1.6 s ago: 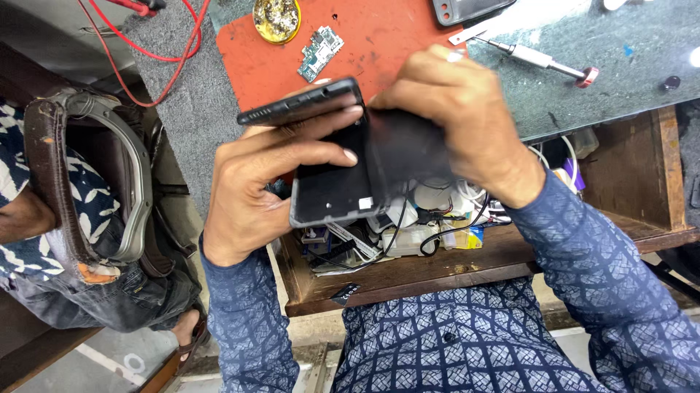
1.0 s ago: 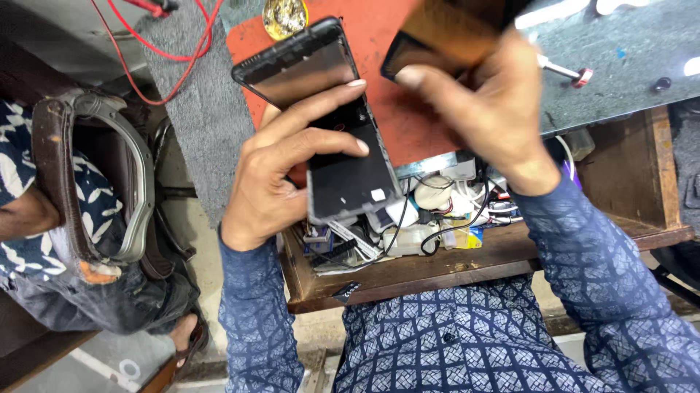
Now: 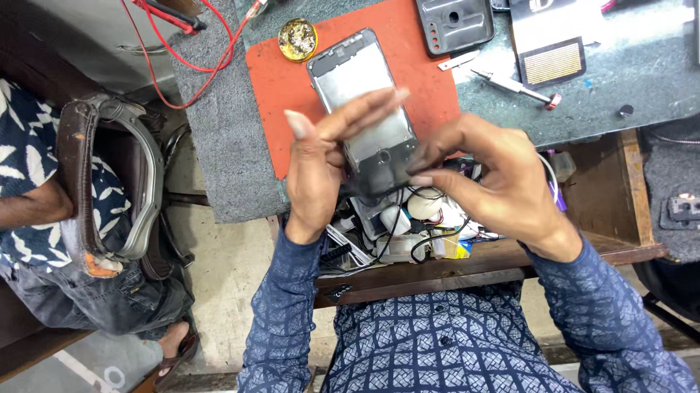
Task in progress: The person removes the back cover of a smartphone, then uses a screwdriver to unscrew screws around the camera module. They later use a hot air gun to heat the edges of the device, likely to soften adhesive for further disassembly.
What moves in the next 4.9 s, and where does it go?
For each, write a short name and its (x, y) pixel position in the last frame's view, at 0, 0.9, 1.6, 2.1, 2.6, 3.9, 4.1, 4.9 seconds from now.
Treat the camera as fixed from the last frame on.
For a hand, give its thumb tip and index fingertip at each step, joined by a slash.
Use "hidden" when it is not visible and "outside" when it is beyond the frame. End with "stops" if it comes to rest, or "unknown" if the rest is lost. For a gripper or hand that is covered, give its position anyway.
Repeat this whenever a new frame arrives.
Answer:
smartphone body with silver inner plate: (361, 107) (310, 111) (303, 116) (320, 136) (310, 147) (275, 138) stops
gray phone back cover: (381, 188) (399, 259) (502, 13) (452, 4) (461, 7) (380, 106) (379, 105) (381, 53)
black protective phone case: (455, 22) (455, 22) (455, 22) (445, 8) (456, 10) (386, 107) (385, 107) (381, 55)
left hand: (292, 137)/(374, 111) (262, 108)/(310, 54) (258, 114)/(296, 65) (272, 124)/(319, 80) (255, 132)/(309, 91) (230, 136)/(269, 87) (228, 136)/(270, 92) (219, 138)/(255, 82)
right hand: (427, 174)/(435, 163) (420, 214)/(434, 221) (524, 34)/(509, 5) (446, 25)/outside (468, 26)/outside (393, 168)/(387, 132) (391, 168)/(390, 134) (501, 73)/(506, 60)

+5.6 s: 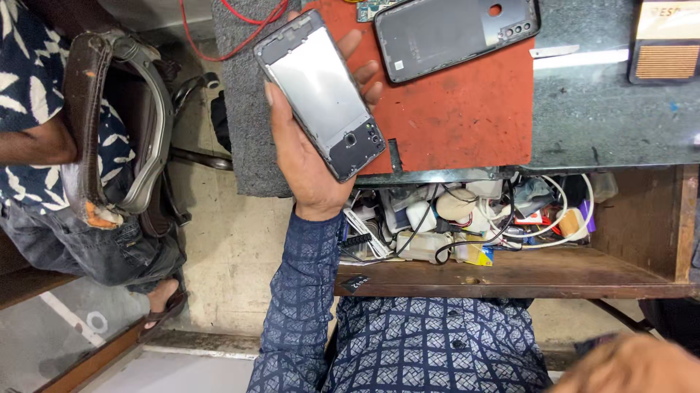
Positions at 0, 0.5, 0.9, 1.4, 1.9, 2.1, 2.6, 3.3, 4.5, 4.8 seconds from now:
smartphone body with silver inner plate: (320, 95) (323, 94) (331, 94) (344, 101) (341, 99) (334, 96) (344, 99) (343, 107) stops
silver screwdriver with red cap: hidden hidden (434, 208) (415, 219) (416, 211) (446, 199) (465, 139) (448, 135) (435, 136) (441, 128)
left hand: (265, 95)/(310, 44) (269, 94)/(316, 44) (279, 89)/(329, 47) (291, 91)/(348, 47) (282, 91)/(345, 45) (275, 89)/(327, 39) (286, 86)/(347, 45) (288, 92)/(326, 38) (292, 92)/(352, 52) (293, 92)/(337, 41)
right hand: outside outside (433, 211)/(430, 194) (408, 186)/(387, 177) (423, 185)/(402, 177) (439, 164)/(434, 162) (488, 136)/(466, 122) (459, 142)/(425, 134) (428, 146)/(445, 143) (436, 138)/(435, 123)

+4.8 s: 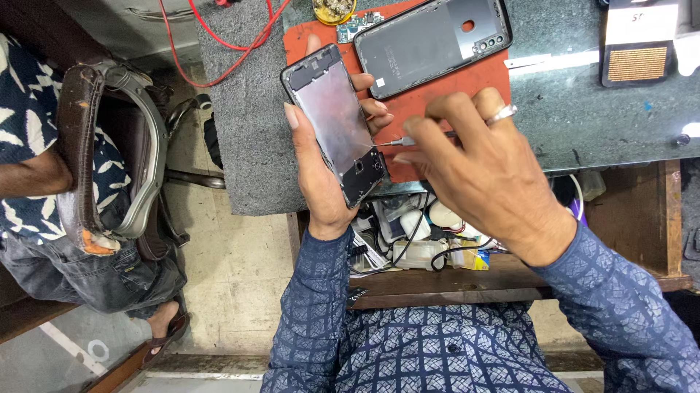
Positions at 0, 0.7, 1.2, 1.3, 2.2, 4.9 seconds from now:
silver screwdriver with red cap: (427, 139) (419, 135) (418, 135) (417, 136) (457, 89) hidden
left hand: (282, 112)/(322, 60) (286, 109)/(323, 62) (284, 112)/(335, 74) (284, 113)/(338, 77) (285, 112)/(338, 76) (296, 113)/(349, 69)
right hand: (425, 147)/(422, 133) (433, 140)/(412, 117) (428, 147)/(408, 118) (427, 148)/(408, 119) (455, 101)/(445, 77) unknown

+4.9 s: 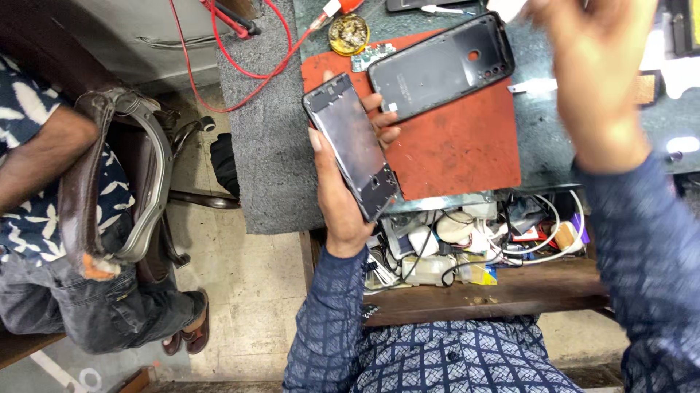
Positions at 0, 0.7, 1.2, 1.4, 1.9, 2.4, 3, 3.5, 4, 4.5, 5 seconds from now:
smartphone body with silver inner plate: (351, 146) (308, 117) (309, 120) (307, 120) (307, 124) (310, 126) (312, 124) (310, 123) (318, 122) (316, 121) (312, 124)
silver screwdriver with red cap: hidden (417, 153) (415, 157) (417, 158) (405, 158) (410, 152) (412, 152) (410, 144) (425, 131) (441, 118) (406, 145)
left hand: (307, 135)/(356, 94) (261, 107)/(309, 66) (258, 115)/(307, 70) (257, 118)/(307, 71) (260, 123)/(311, 76) (262, 124)/(314, 80) (266, 124)/(316, 79) (265, 122)/(315, 78) (274, 122)/(321, 76) (271, 117)/(324, 77) (267, 121)/(320, 77)

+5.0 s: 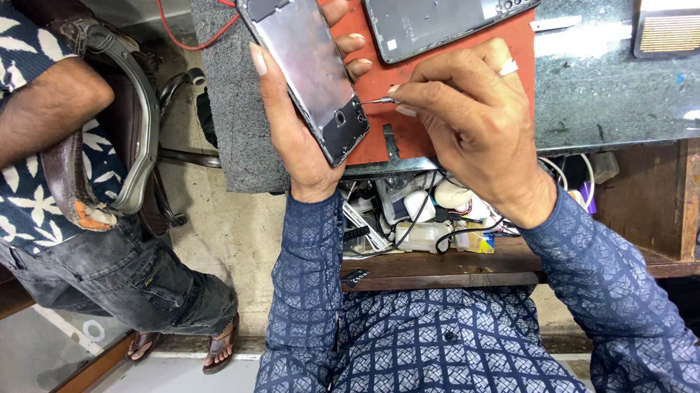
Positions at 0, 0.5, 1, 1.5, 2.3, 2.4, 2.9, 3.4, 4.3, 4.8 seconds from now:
silver screwdriver with red cap: (407, 99) (407, 99) (402, 100) (400, 96) (411, 91) (404, 89) (412, 102) (396, 136) (454, 34) (442, 67)
right hand: (425, 100)/(405, 97) (423, 101)/(404, 101) (395, 102)/(416, 94) (418, 94)/(404, 79) (419, 96)/(391, 64) (410, 99)/(393, 63) (401, 112)/(407, 92) (369, 115)/(372, 100) (447, 24)/(467, 31) (463, 74)/(460, 66)

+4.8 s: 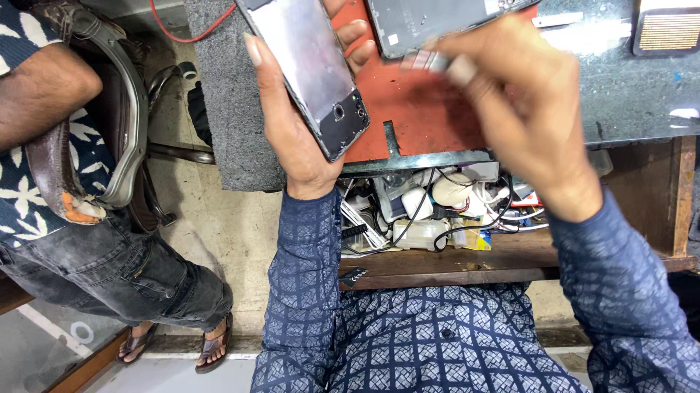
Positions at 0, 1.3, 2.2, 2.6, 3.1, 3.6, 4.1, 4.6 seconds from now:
silver screwdriver with red cap: (440, 63) (409, 105) (404, 105) (408, 104) (409, 98) (424, 96) (438, 94) (408, 118)
left hand: (248, 55)/(314, 12) (243, 60)/(306, 11) (239, 61)/(300, 12) (240, 61)/(300, 10) (243, 61)/(303, 11) (252, 59)/(310, 11) (247, 57)/(306, 11) (232, 60)/(284, 8)
right hand: (461, 70)/(457, 63) (414, 110)/(412, 99) (421, 110)/(398, 79) (416, 120)/(398, 84) (444, 98)/(414, 92) (510, 42)/(467, 10) (475, 94)/(454, 90) (424, 121)/(401, 117)

